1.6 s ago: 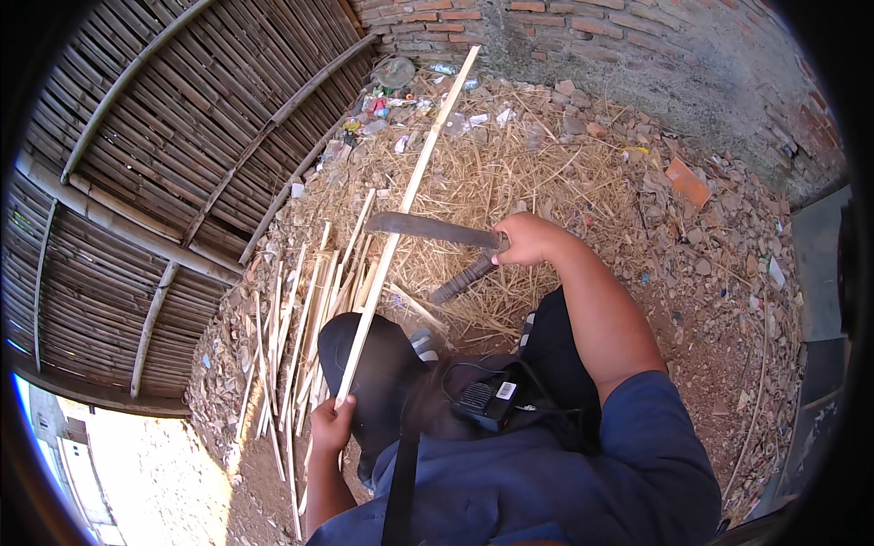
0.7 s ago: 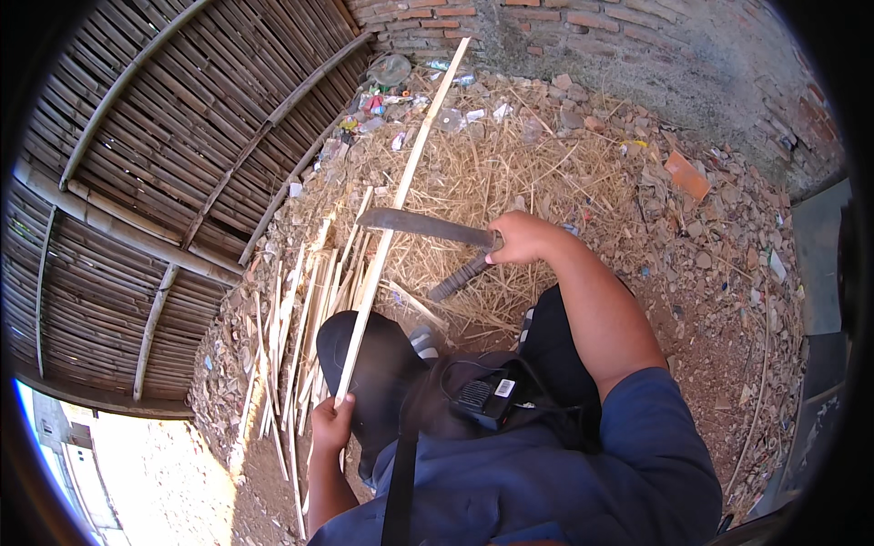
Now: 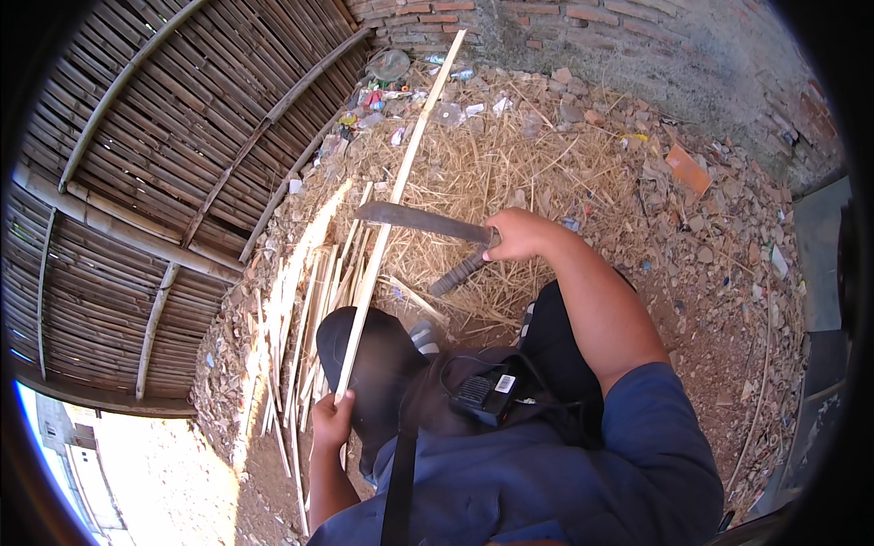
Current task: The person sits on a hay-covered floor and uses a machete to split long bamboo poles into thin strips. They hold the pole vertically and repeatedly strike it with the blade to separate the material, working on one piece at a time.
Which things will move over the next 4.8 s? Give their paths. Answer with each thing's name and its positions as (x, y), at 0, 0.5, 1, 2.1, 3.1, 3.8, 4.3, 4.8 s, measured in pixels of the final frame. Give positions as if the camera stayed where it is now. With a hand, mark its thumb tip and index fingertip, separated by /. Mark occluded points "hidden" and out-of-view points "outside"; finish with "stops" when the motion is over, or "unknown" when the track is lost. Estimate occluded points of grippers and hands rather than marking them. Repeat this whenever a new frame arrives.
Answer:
dark-bladed machete: (433, 222) (440, 216) (441, 204) (442, 197) (424, 234) (425, 230) (434, 219) (433, 220)
right hand: (488, 260)/(491, 242) (493, 251)/(495, 232) (491, 245)/(498, 229) (488, 240)/(496, 224) (483, 261)/(484, 244) (478, 262)/(485, 245) (485, 255)/(493, 238) (485, 259)/(492, 242)

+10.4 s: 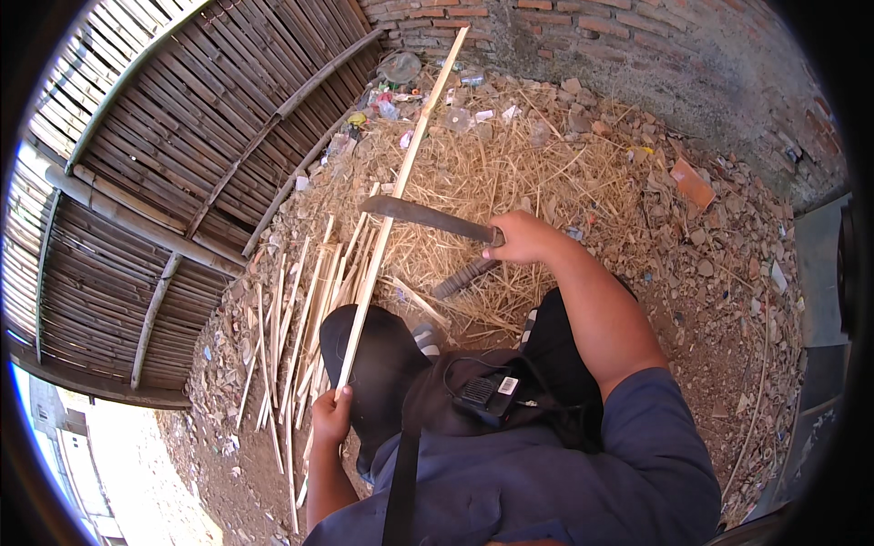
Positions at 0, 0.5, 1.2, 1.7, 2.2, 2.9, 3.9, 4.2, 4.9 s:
dark-bladed machete: (437, 218) (436, 219) (432, 220) (433, 221) (433, 221) (434, 222) (432, 226) (450, 193) (450, 198)
right hand: (488, 258)/(494, 241) (486, 260)/(491, 240) (484, 261)/(488, 243) (483, 264)/(487, 244) (484, 263)/(487, 244) (485, 264)/(488, 246) (490, 255)/(495, 239) (494, 237)/(504, 224) (496, 242)/(502, 227)

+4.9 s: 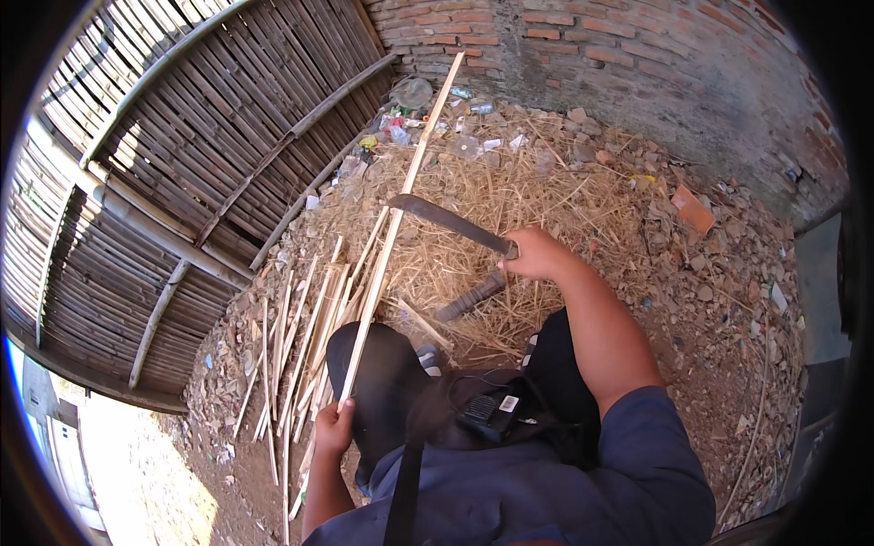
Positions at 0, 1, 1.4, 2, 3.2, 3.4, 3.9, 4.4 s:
dark-bladed machete: (457, 224) (466, 212) (431, 278) (425, 287) (431, 277) (466, 211) (436, 266) (431, 272)
long pale bamboo strip: (392, 232) (392, 235) (394, 232) (421, 255) (404, 239) stops
right hand: (500, 266)/(506, 253) (503, 262)/(510, 249) (490, 292)/(495, 278) (486, 300)/(490, 287) (486, 290)/(494, 277) (500, 258)/(509, 246) (489, 287)/(494, 271) (486, 293)/(489, 279)

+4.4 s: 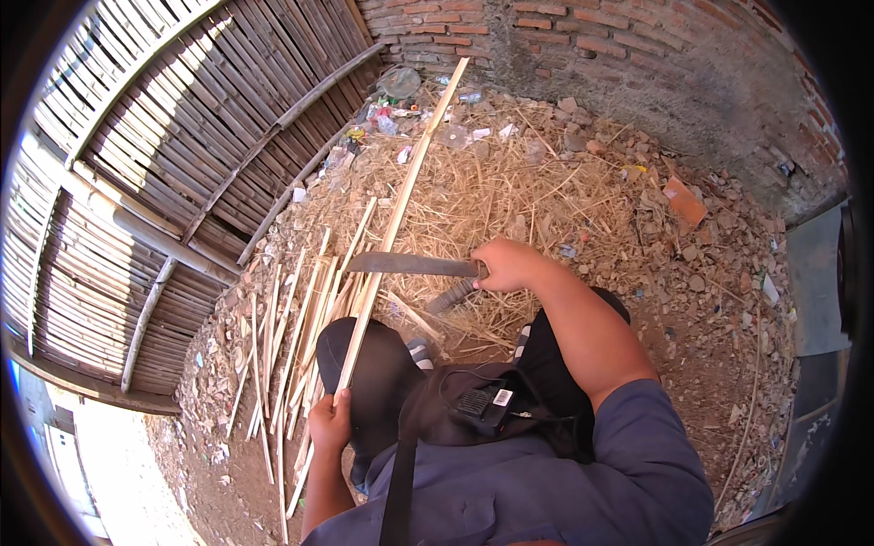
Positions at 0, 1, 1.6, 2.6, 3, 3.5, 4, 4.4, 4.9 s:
dark-bladed machete: (421, 265) (426, 261) (426, 262) (425, 263) (425, 262) (424, 263) (443, 233) stops
right hand: (477, 285)/(481, 271) (480, 285)/(485, 270) (485, 286)/(485, 271) (484, 289)/(484, 272) (483, 288)/(483, 272) (482, 290)/(482, 274) (495, 271)/(497, 256) (490, 272)/(495, 259) (486, 271)/(497, 260)

